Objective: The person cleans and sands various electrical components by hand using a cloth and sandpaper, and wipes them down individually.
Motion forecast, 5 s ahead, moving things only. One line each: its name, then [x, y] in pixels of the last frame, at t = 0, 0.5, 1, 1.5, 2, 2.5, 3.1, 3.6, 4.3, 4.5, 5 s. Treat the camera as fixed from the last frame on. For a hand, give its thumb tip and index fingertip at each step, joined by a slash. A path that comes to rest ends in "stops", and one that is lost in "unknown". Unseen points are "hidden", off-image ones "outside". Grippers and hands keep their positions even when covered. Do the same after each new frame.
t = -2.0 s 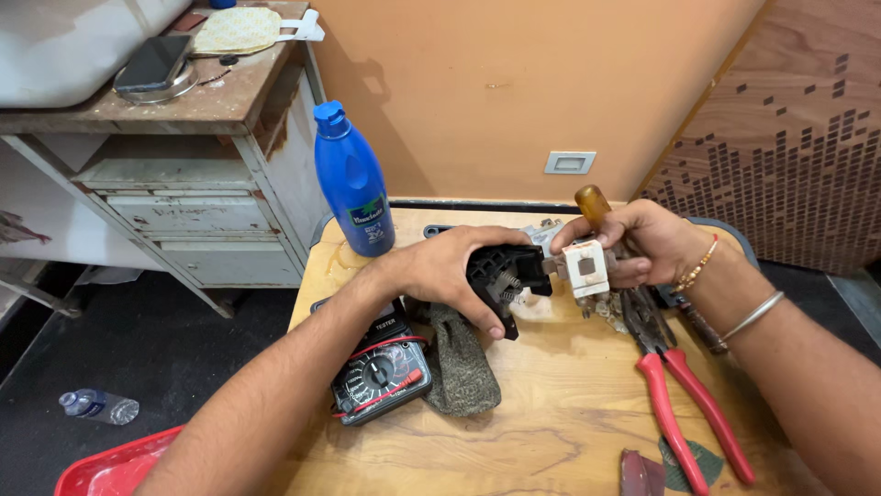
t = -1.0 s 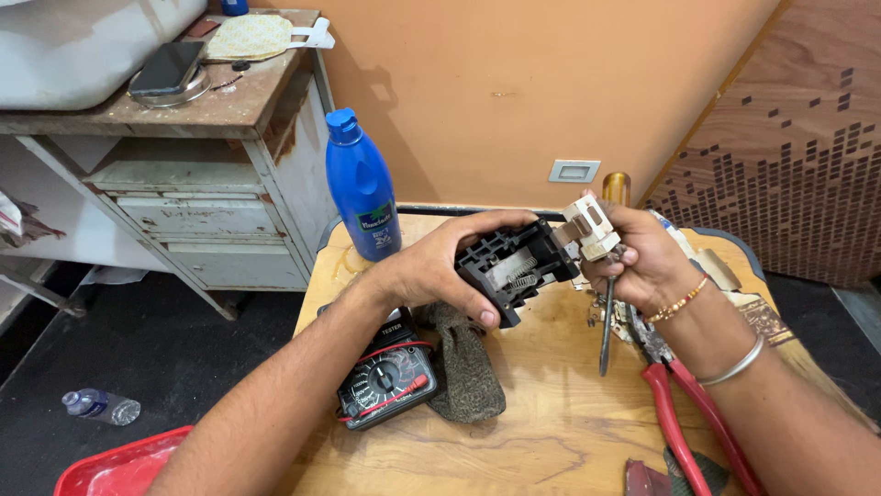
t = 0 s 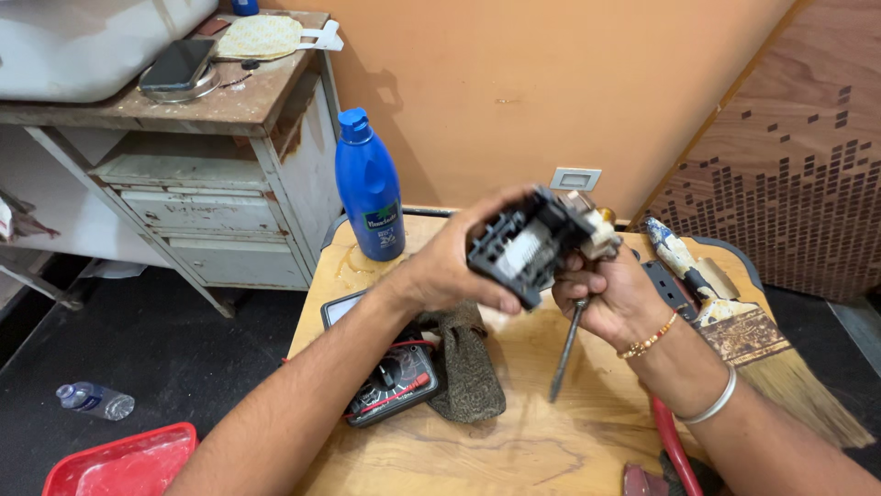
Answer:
black plastic contactor housing: [526, 248] [483, 229] [484, 241] [500, 270] [489, 268] [489, 271] [515, 278] [491, 266] [493, 278] [506, 273] [519, 261]
white coil with metal core: [595, 231] [614, 273] [547, 342] [548, 363] stops
amber-handled screwdriver: [580, 303] [659, 313] [613, 360] [619, 350] [578, 309] [560, 336] stops
white pronged contact carrier: [522, 251] [480, 232] [481, 245] [500, 273] [491, 270] [489, 274] [487, 271] [485, 269] [490, 280] [503, 274] [516, 259]
small metal spring: [515, 260] [498, 235] [500, 248] [515, 282] [508, 276] [506, 279] hidden hidden [581, 334] [581, 334] hidden
left hand: [511, 314]/[537, 192] [484, 285]/[486, 185] [497, 294]/[480, 199] [512, 335]/[498, 222] [503, 332]/[490, 217] [503, 337]/[488, 221] [533, 338]/[517, 230] [508, 324]/[486, 220] [511, 340]/[489, 227] [528, 334]/[509, 217] [548, 330]/[522, 198]
right hand: [581, 233]/[581, 244] [641, 259]/[620, 264] [566, 318]/[570, 333] [557, 332]/[577, 344] [570, 316]/[561, 265] [542, 297]/[543, 283] [521, 291]/[525, 256] [569, 301]/[560, 275] [591, 271]/[582, 257] [612, 270]/[609, 253] [573, 276]/[569, 261]

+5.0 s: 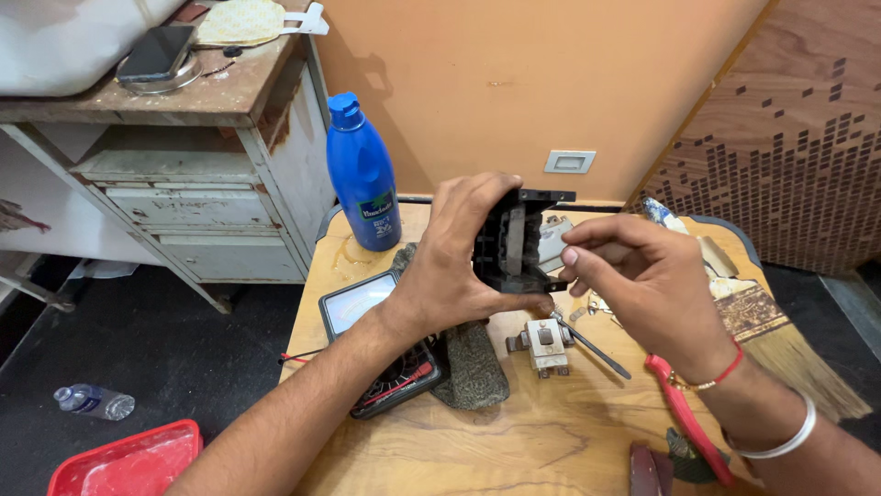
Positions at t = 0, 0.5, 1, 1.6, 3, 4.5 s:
black plastic contactor housing: [518, 242] [540, 252] [542, 255] [536, 243] [522, 266] [499, 229]
white pronged contact carrier: [515, 241] hidden hidden hidden hidden [652, 273]
left hand: [549, 311]/[520, 178] [555, 296]/[547, 165] [573, 325]/[561, 180] [519, 203]/[517, 186] [499, 226]/[513, 232] [527, 193]/[500, 194]
right hand: [572, 256]/[568, 242] [550, 254]/[530, 246] [576, 228]/[526, 238] [579, 220]/[533, 227] [538, 263]/[537, 251] [680, 271]/[653, 241]

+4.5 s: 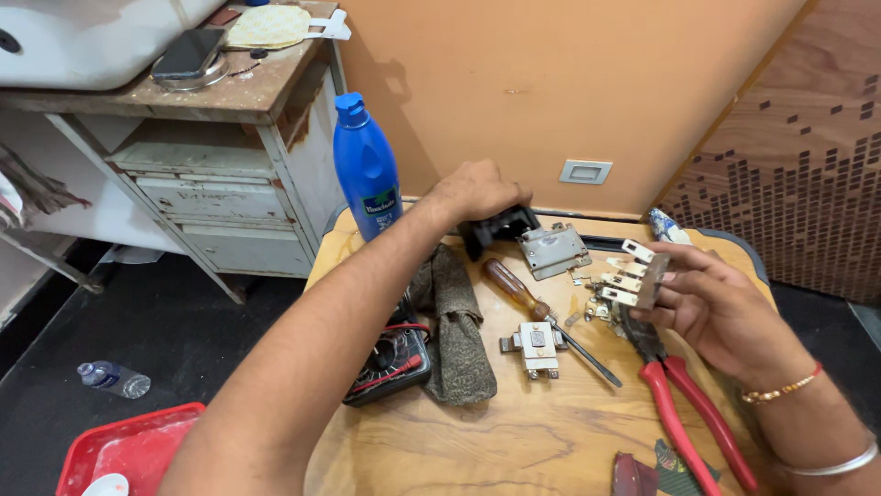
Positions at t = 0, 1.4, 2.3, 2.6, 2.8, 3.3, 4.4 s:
black plastic contactor housing: [497, 227] [462, 212] stops
white coil with metal core: [537, 346] [537, 346] [537, 346] [537, 346] [537, 346] [517, 356] [492, 361]
amber-handled screwdriver: [545, 317] [545, 317] [545, 317] [545, 317] [545, 317] [467, 315] [509, 336]
grey-brown cloth: [458, 338] [464, 360] [473, 358] [474, 326] [469, 306] [458, 274] [433, 240]
white pronged contact carrier: [637, 276] [568, 243] [551, 240] stops
left hand: [527, 194]/[502, 194] [450, 330]/[460, 321] [460, 324]/[461, 318] [450, 310]/[448, 297] [436, 300]/[437, 279] [421, 272]/[421, 258] [390, 240]/[385, 232]
right hand: [676, 280]/[652, 249] [599, 248]/[595, 229] [576, 256]/[572, 239] [596, 256]/[602, 248] [550, 348]/[563, 310] [490, 378]/[512, 301] [557, 319]/[562, 284]

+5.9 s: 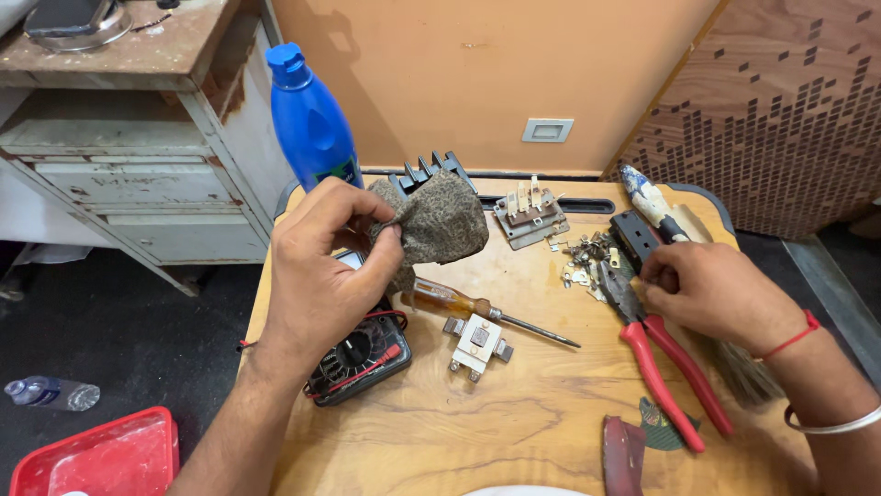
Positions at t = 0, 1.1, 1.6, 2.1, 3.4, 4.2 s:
white coil with metal core: [478, 343] [478, 343] [478, 343] hidden [483, 366] [479, 364]
amber-handled screwdriver: [487, 310] [487, 310] [487, 310] [458, 297] [477, 318] [476, 316]
grey-brown cloth: [432, 223] [741, 306] [672, 305] [544, 298] [548, 304] [534, 300]
left hand: [391, 228]/[382, 219] [562, 275]/[572, 270] [542, 252]/[553, 252] [507, 369]/[503, 336] [461, 400]/[476, 347] [460, 406]/[475, 349]
right hand: [639, 293]/[652, 283] [748, 256]/[759, 223] [690, 284]/[647, 242] [553, 311]/[532, 273] [566, 302]/[536, 284] [553, 319]/[524, 284]

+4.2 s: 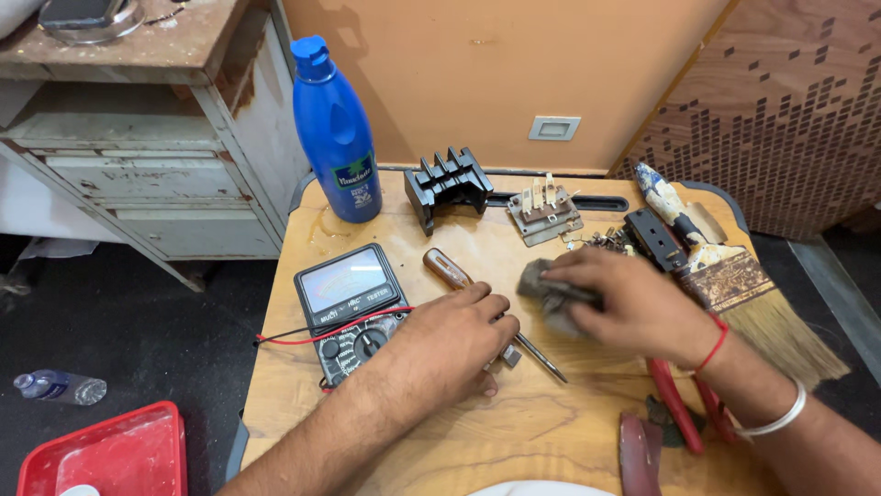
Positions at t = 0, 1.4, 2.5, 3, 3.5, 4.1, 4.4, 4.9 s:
white coil with metal core: [502, 357] [494, 348] [481, 349] [481, 347] [478, 346] [473, 343] stops
amber-handled screwdriver: [493, 311] [496, 311] [486, 305] [486, 304] [485, 303] [481, 296] [498, 311] [498, 311]
grey-brown cloth: [555, 295] [590, 363] [578, 278] [558, 299] [524, 317] [524, 343] [641, 288] [624, 278]
left hand: [483, 398]/[498, 342] [463, 382]/[506, 310] [445, 372]/[496, 319] [448, 390]/[498, 319] [468, 391]/[502, 308] [497, 343]/[493, 307] [496, 246]/[482, 216] [628, 289]/[597, 282]
right hand: [574, 314]/[544, 279] [606, 359]/[562, 350] [601, 291]/[574, 266] [577, 303]/[553, 279] [542, 334]/[519, 312] [549, 349]/[518, 331] [651, 265]/[620, 240] [631, 257]/[614, 231]

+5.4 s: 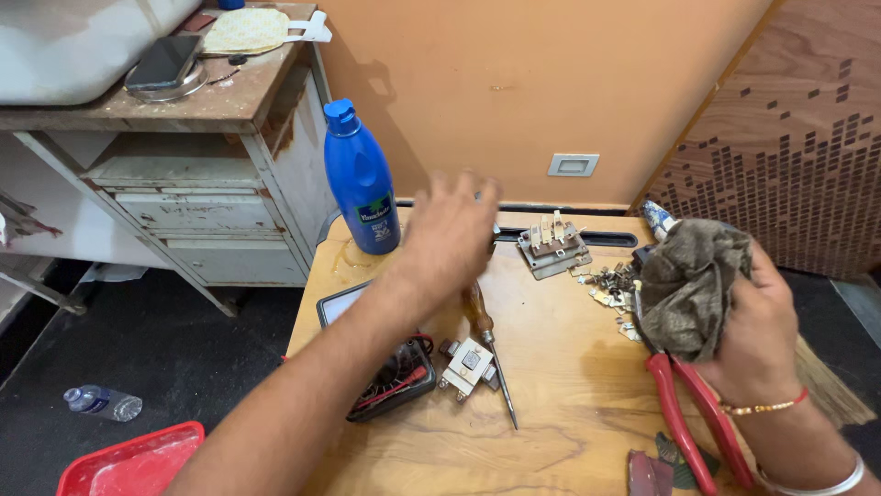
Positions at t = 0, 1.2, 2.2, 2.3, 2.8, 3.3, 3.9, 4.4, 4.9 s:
black plastic contactor housing: hidden [530, 245] [551, 257] [558, 261] [565, 266] [536, 247] [561, 286] [563, 255] [546, 272]
grey-brown cloth: [688, 287] [560, 211] [565, 216] [568, 206] [563, 214] [610, 219] [568, 221] [622, 203] [582, 218]
left hand: [475, 249]/[480, 193] [542, 270]/[531, 216] [542, 266]/[535, 227] [539, 252]/[542, 224] [544, 258]/[554, 226] [523, 272]/[530, 206] [543, 302]/[552, 250] [568, 289]/[539, 195] [511, 209]/[533, 269]
right hand: [713, 254]/[697, 237] [554, 221]/[560, 186] [568, 214]/[563, 203] [562, 201]/[559, 200] [582, 197]/[543, 216] [637, 164]/[613, 167] [563, 216]/[559, 230] [626, 187]/[615, 206] [570, 230]/[549, 201]

